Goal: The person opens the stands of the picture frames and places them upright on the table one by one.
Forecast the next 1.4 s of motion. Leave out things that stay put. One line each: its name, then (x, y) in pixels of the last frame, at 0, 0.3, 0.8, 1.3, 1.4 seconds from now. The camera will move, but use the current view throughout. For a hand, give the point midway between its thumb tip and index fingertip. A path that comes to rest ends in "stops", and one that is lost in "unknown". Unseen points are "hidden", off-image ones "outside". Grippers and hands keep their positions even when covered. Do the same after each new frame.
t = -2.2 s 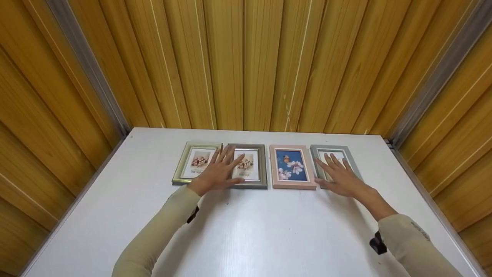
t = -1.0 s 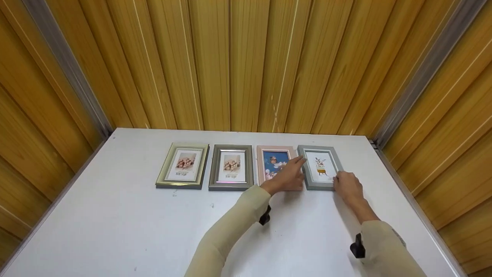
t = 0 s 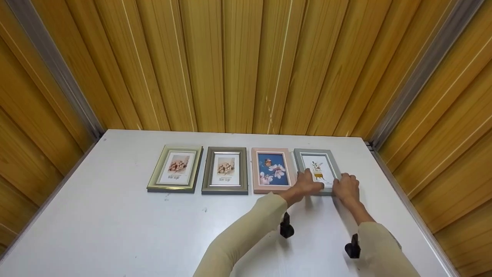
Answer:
gray-blue picture frame with plant print: (318, 171) (320, 174) (325, 164) (313, 158) (308, 157)
left hand: (321, 181) (323, 182) (323, 175) (303, 167) (296, 165)
right hand: (344, 181) (345, 187) (354, 175) (342, 169) (336, 168)

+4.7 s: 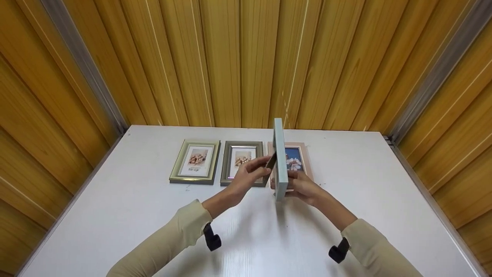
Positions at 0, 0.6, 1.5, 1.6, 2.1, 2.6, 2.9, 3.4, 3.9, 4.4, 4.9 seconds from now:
gray-blue picture frame with plant print: (281, 158) (284, 159) (282, 156) (286, 156) (310, 148) (343, 141) (350, 148) (349, 151) stops
left hand: (275, 165) (267, 163) (271, 158) (273, 159) (293, 153) (323, 148) (335, 158) (338, 162) (339, 165) (323, 170) (291, 165)
right hand: (283, 182) (284, 179) (301, 168) (305, 167) (332, 157) (364, 152) (370, 159) (369, 164) (369, 165) (377, 176) (349, 192)

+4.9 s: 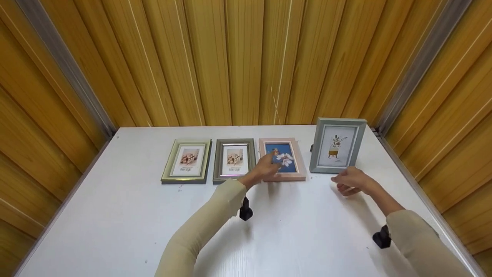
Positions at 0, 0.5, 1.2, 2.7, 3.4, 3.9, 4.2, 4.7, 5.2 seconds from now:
pink picture frame with blue floral print: (281, 158) (281, 158) (282, 158) (278, 156) (269, 157) (267, 157) (267, 155) (274, 153) (277, 155)
left hand: (282, 160) (273, 164) (276, 163) (264, 160) (254, 162) (258, 161) (263, 158) (277, 156) (279, 159)
right hand: (339, 184) (307, 180) (301, 176) (303, 170) (291, 175) (286, 175) (284, 175) (280, 178) (278, 180)

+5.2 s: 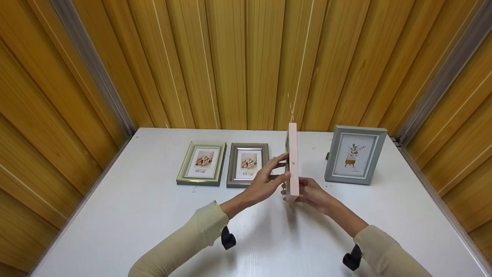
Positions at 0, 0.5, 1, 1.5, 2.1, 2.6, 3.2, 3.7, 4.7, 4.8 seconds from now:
pink picture frame with blue floral print: (292, 162) (294, 161) (292, 162) (292, 162) (297, 163) (295, 163) (289, 162) (293, 159) (302, 148) (301, 149)
left hand: (294, 165) (293, 174) (289, 173) (285, 171) (278, 167) (279, 166) (282, 165) (282, 167) (283, 155) (283, 156)
right hand: (292, 187) (291, 188) (292, 189) (294, 190) (298, 192) (297, 190) (301, 185) (310, 177) (325, 162) (325, 163)

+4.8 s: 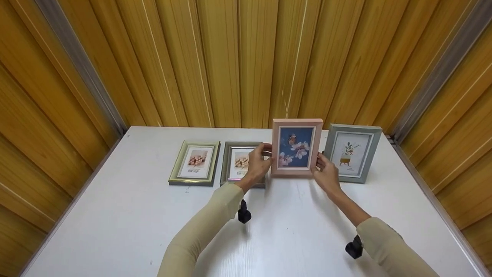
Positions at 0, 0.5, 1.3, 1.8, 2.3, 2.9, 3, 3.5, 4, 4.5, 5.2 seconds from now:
silver-gray picture frame with bouquet print: (243, 163) (243, 163) (243, 163) (243, 163) (242, 164) (245, 168) (245, 170) (248, 173) (245, 175) (244, 175) (253, 171)
left hand: (278, 155) (278, 157) (259, 171) (231, 165) (234, 164) (228, 166) (230, 168) (231, 174) (228, 180) (231, 176) (251, 172)
right hand: (320, 162) (320, 166) (318, 171) (280, 184) (267, 183) (270, 183) (273, 183) (275, 186) (274, 188) (270, 188) (269, 189)

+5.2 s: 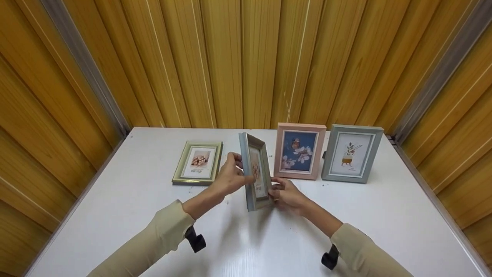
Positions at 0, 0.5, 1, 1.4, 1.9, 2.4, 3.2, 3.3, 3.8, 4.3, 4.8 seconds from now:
silver-gray picture frame with bouquet print: (256, 171) (268, 166) (271, 166) (271, 167) (272, 169) (274, 171) (259, 169) (257, 168) (250, 161) (243, 152) (243, 148)
left hand: (254, 172) (270, 169) (272, 181) (270, 185) (261, 182) (256, 180) (254, 163) (251, 163) (236, 157) (229, 150) (228, 146)
right hand: (272, 189) (272, 187) (269, 186) (272, 185) (271, 188) (270, 190) (276, 185) (276, 184) (275, 177) (269, 166) (267, 166)

